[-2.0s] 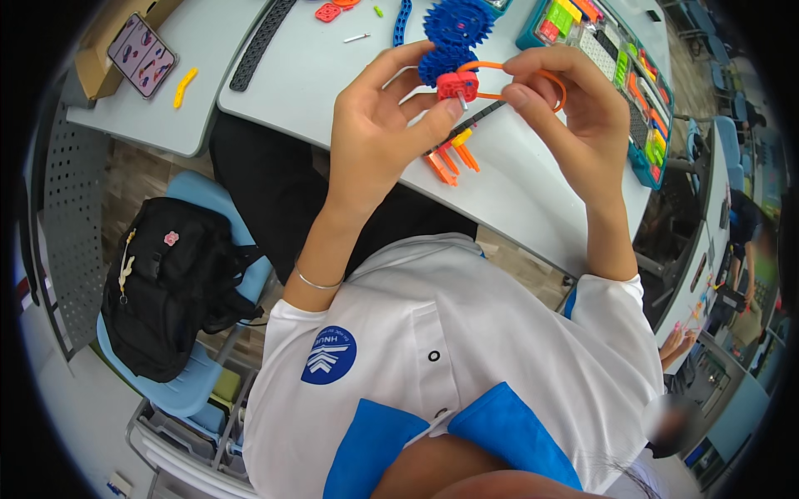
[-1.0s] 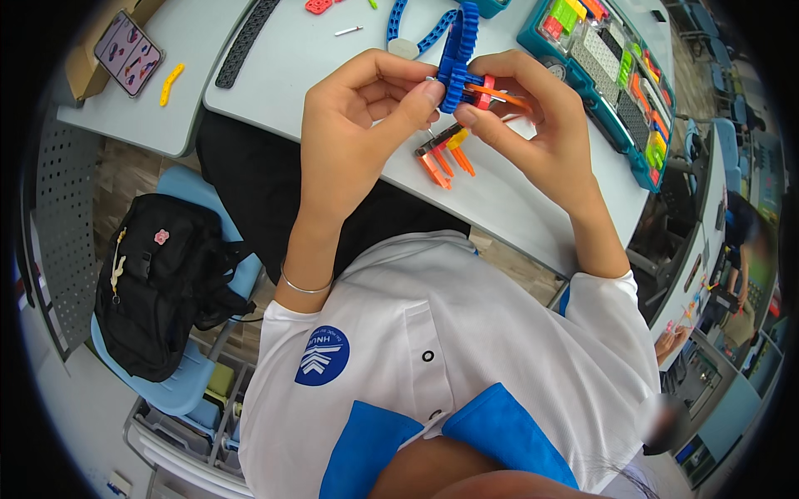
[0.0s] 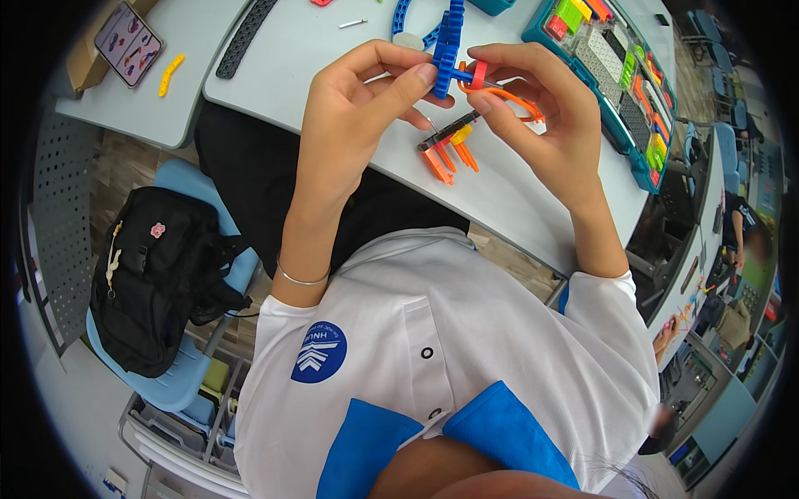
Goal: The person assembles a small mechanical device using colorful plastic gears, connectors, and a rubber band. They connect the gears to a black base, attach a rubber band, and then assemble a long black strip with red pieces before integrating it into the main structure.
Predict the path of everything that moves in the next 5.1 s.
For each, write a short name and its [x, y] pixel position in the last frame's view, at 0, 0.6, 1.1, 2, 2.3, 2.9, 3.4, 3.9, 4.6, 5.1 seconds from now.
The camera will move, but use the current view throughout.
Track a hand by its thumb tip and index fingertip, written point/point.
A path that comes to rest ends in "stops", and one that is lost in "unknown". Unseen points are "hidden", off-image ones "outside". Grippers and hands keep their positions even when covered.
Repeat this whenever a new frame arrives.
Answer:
blue gear assembly with red connector: [452, 52] [448, 53] [429, 43] [493, 112] [498, 110] [493, 121] [475, 88] [523, 80] [514, 87] [499, 104]
orange rubber band: [499, 96] [491, 100] [489, 67] [508, 75] [503, 69] [511, 73] [465, 29] [516, 39] [510, 61] [494, 69]
black perforated base with orange and yellow pieces: [458, 126] [458, 126] [458, 126] [458, 126] [458, 126] [458, 126] [458, 126] [458, 126] [491, 125] [485, 128]
left hand: [427, 73]/[434, 63] [423, 71]/[433, 66] [404, 56]/[415, 50] [460, 77]/[481, 83] [494, 131]/[493, 92] [484, 126]/[487, 102] [439, 74]/[457, 75] [487, 114]/[453, 62] [434, 72]/[448, 83] [430, 45]/[456, 87]
right hand: [476, 101]/[473, 56] [473, 106]/[469, 56] [521, 107]/[500, 76] [498, 45]/[492, 32] [499, 40]/[494, 30] [538, 36]/[527, 25] [507, 86]/[480, 46] [513, 94]/[513, 53] [525, 88]/[508, 63] [506, 103]/[497, 82]

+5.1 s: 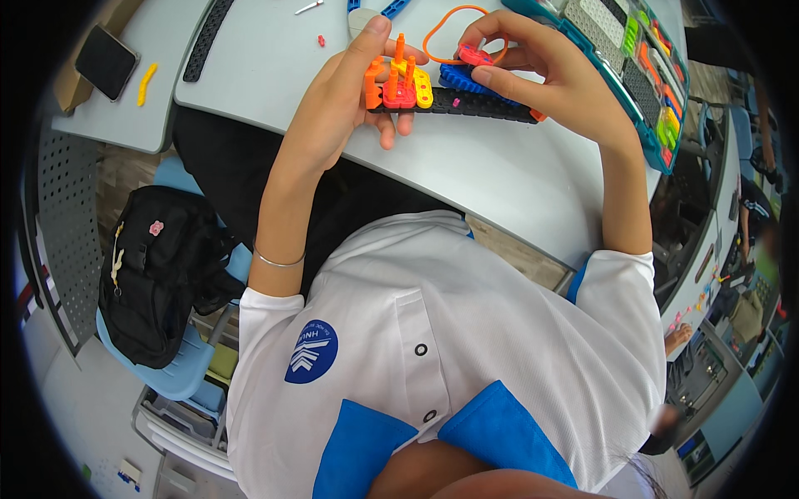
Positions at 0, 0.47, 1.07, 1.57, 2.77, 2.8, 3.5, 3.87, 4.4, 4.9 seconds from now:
blue gear assembly with red connector: [472, 74] [467, 84] [472, 86] [476, 84] [468, 120] [468, 120] [466, 105] [486, 142] [463, 117] [458, 101]
orange rubber band: [462, 35] [457, 46] [456, 47] [460, 41] [467, 104] [466, 104] [470, 77] [473, 83] [431, 75] [434, 65]
black perforated base with orange and yellow pieces: [452, 101] [449, 107] [444, 100] [451, 93] [447, 102] [446, 102] [444, 95] [457, 132] [431, 112] [418, 98]
left hand: [377, 17]/[426, 60] [391, 23]/[431, 66] [380, 38]/[428, 55] [386, 54]/[427, 51] [425, 132]/[435, 68] [424, 131]/[435, 66] [426, 121]/[414, 82] [435, 145]/[428, 111] [424, 127]/[406, 91] [130, 68]/[104, 70]
right hand: [478, 72]/[469, 50] [476, 93]/[464, 62] [472, 103]/[457, 62] [480, 101]/[466, 43] [506, 126]/[476, 84] [506, 126]/[475, 84] [491, 106]/[465, 58] [485, 69]/[462, 59] [472, 144]/[450, 90] [465, 112]/[447, 77]

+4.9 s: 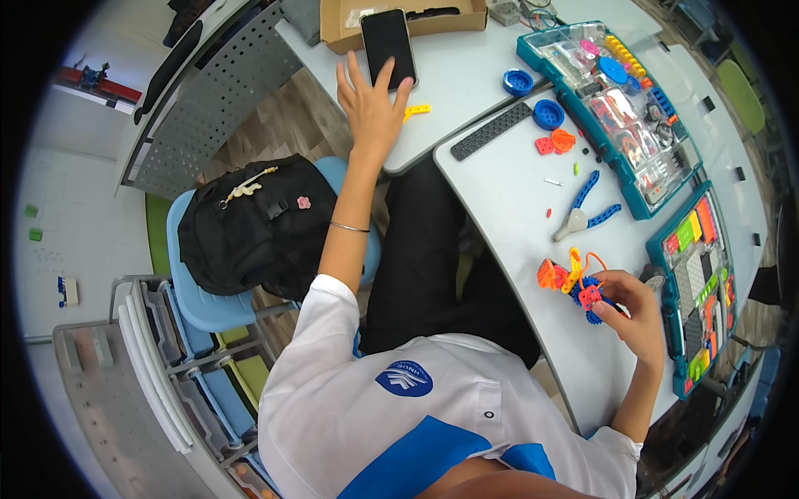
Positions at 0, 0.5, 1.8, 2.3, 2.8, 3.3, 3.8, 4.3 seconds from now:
blue gear assembly with red connector: [592, 299] [598, 302] [610, 294] [615, 296] stops
orange rubber band: [593, 269] [604, 260] [615, 259] hidden hidden hidden hidden hidden
black perforated base with orange and yellow pieces: [578, 287] [591, 291] [603, 284] [607, 286] stops
left hand: [409, 83]/[391, 58] [396, 83]/[368, 54] [388, 59]/[388, 61] [378, 49]/[377, 48] [381, 54]/[373, 48] [382, 59]/[376, 52] [379, 61]/[379, 58] [386, 59]/[381, 56]
right hand: [593, 309]/[594, 281] [604, 302]/[604, 282] [624, 292]/[617, 275] [626, 293]/[620, 277] [620, 296]/[615, 278] [621, 297]/[617, 280] [621, 298]/[616, 281] [629, 297]/[620, 285]

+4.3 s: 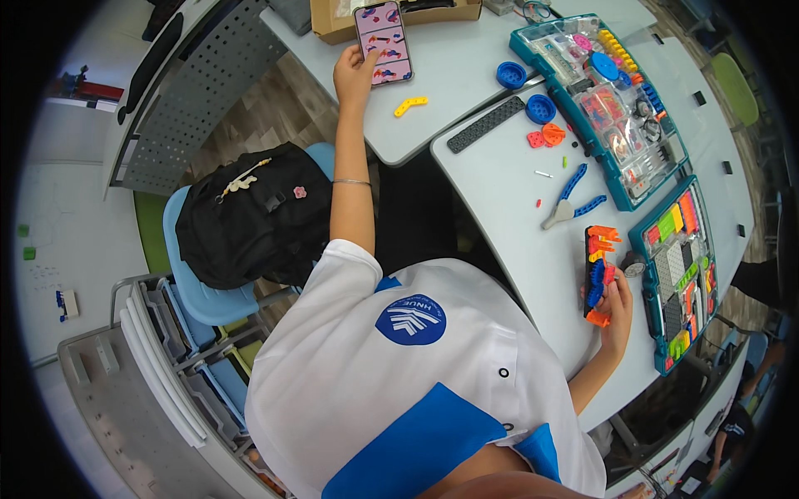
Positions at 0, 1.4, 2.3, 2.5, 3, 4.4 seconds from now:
blue gear assembly with red connector: [599, 281] [600, 281] [599, 282] [599, 281] [564, 259] [552, 241]
orange rubber band: hidden hidden hidden hidden [572, 226] [541, 208]
black perforated base with orange and yellow pieces: [592, 273] [592, 273] [592, 274] [591, 274] [555, 251] [543, 235]
left hand: [376, 50]/[370, 46] [366, 52]/[363, 45] [370, 52]/[364, 46] [367, 52]/[361, 45] [528, 246]/[542, 185] [520, 242]/[526, 202]
right hand: [612, 279]/[604, 267] [614, 279]/[604, 265] [612, 280]/[603, 266] [613, 278]/[604, 265] [567, 264]/[570, 238] [624, 261]/[650, 255]

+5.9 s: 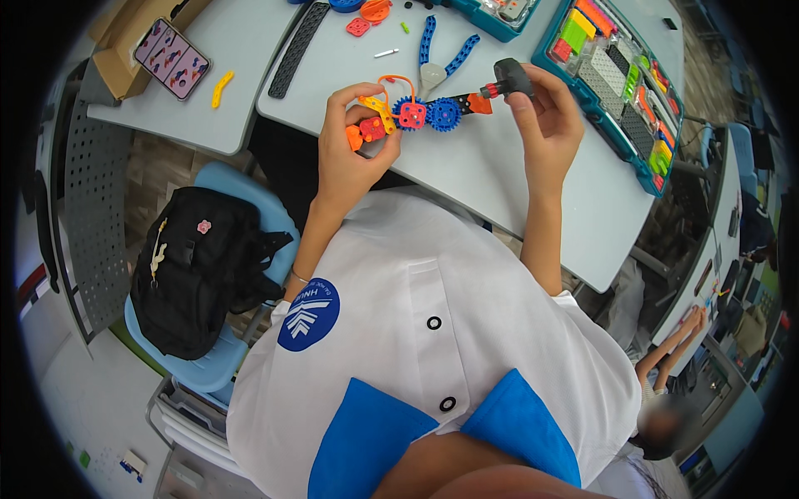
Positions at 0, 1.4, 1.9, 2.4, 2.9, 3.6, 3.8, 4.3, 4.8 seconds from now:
blue gear assembly with red connector: [426, 115] [416, 116] [417, 117] [417, 130] [417, 130] [456, 143] [454, 137] [457, 130] [454, 129]
orange rubber band: [397, 91] [406, 115] [409, 115] [400, 119] [401, 112] [438, 120] [438, 113] [440, 108] [445, 114]
black perforated base with orange and yellow pieces: [418, 117] [427, 101] [418, 101] [408, 107] [408, 113] [438, 124] [436, 119] stops
gray wheel with black tire and axle: [511, 79] [492, 83] [493, 85] [515, 83] [504, 80] stops
left hand: [397, 131]/[373, 92] [425, 119]/[424, 99] [423, 123]/[424, 92] [390, 156]/[389, 101] [392, 134]/[393, 110] [405, 134]/[434, 106] [406, 136]/[433, 87] [415, 121]/[429, 74] [420, 124]/[442, 82]
right hand: [504, 95]/[520, 70] [479, 97]/[492, 70] [479, 99]/[493, 71] [501, 98]/[514, 76] [430, 147]/[436, 121] [468, 143]/[467, 128] [470, 136]/[467, 121] [469, 130]/[466, 112] [467, 126]/[462, 106]

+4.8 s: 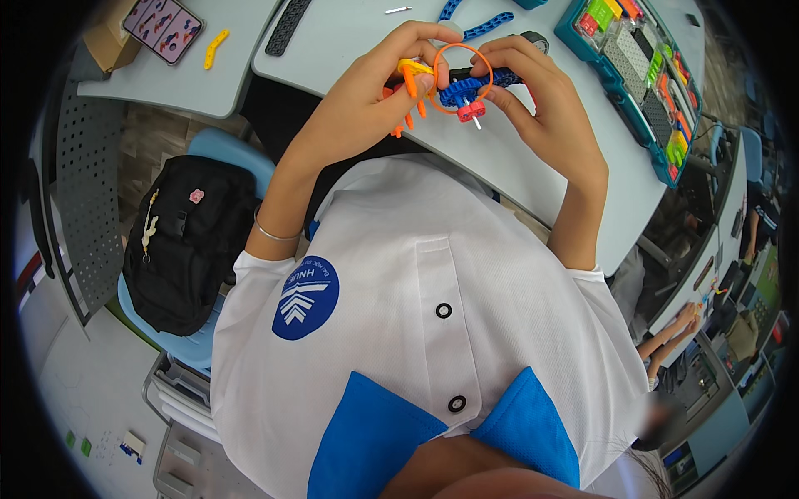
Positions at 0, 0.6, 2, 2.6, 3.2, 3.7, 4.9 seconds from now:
blue gear assembly with red connector: [472, 94] [460, 77] [454, 67] [453, 61] [454, 63] [449, 68] [449, 67]
orange rubber band: [463, 76] [441, 53] [433, 43] [432, 47] [427, 47] [419, 49] hidden
gray wheel with black tire and axle: [532, 44] [532, 44] [536, 51] [537, 69] [513, 65] [498, 68] [494, 72]
left hand: [435, 85]/[461, 42] [454, 93]/[448, 20] [436, 97]/[456, 61] [446, 91]/[455, 43] [461, 81]/[454, 48] [459, 77]/[451, 54] [459, 72]/[447, 51]
right hand: [485, 91]/[482, 70] [467, 79]/[468, 66] [521, 67]/[536, 25] [515, 93]/[536, 34] [504, 77]/[507, 41] [493, 85]/[492, 45] [492, 89]/[495, 49]

